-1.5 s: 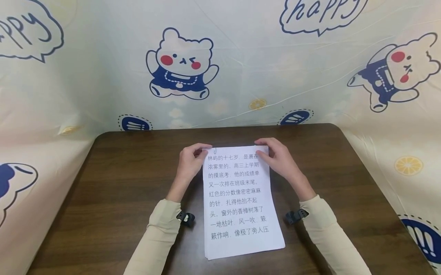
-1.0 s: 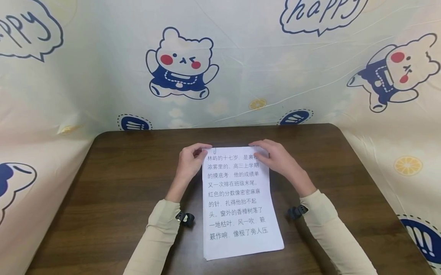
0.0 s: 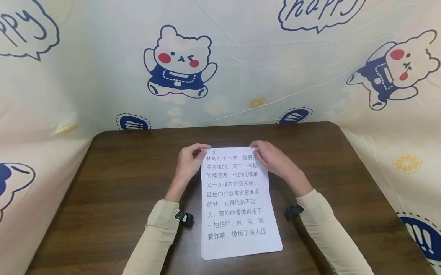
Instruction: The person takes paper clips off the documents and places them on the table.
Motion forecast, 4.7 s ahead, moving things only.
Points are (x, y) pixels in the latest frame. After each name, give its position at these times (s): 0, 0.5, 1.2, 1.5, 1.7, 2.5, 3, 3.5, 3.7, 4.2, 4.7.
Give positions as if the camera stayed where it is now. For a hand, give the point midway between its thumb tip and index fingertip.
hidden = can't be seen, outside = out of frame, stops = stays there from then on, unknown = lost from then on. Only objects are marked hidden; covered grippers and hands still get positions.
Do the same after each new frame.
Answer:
white paper clip: hidden hidden hidden hidden hidden hidden hidden hidden (257, 148) (265, 144) (273, 143)
right hand: (246, 150) (246, 148) (248, 148) (248, 148) (248, 148) (248, 148) (249, 150) (248, 148) (250, 146) (260, 141) (268, 141)

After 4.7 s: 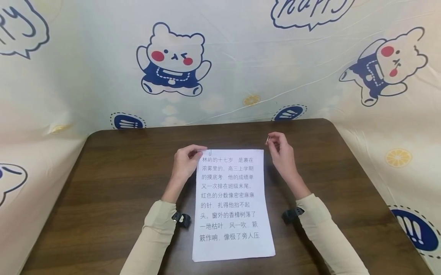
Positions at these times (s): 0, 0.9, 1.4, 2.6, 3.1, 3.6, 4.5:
white paper clip: (267, 141) (278, 143) (280, 146) (280, 153) (280, 154) (280, 155) hidden
right hand: (263, 138) (273, 142) (275, 145) (275, 151) (275, 151) (275, 153) (264, 141)

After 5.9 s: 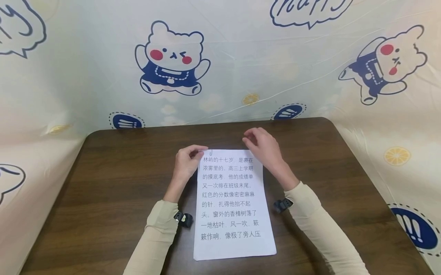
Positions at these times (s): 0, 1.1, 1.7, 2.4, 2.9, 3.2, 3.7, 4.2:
right hand: (238, 138) (217, 144) (209, 148) (204, 151) (205, 152) (205, 152) (208, 153) (209, 154)

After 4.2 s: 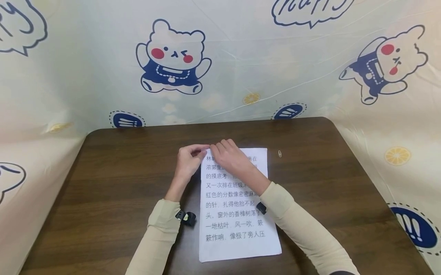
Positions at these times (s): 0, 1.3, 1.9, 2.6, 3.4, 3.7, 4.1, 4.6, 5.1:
green paper clip: (212, 150) (213, 149) (214, 147) (217, 143) (232, 144) (242, 142) (254, 140) (265, 140) (271, 142)
right hand: (210, 153) (210, 151) (211, 151) (211, 145) (224, 144) (233, 140) (247, 138) (258, 138) (264, 141)

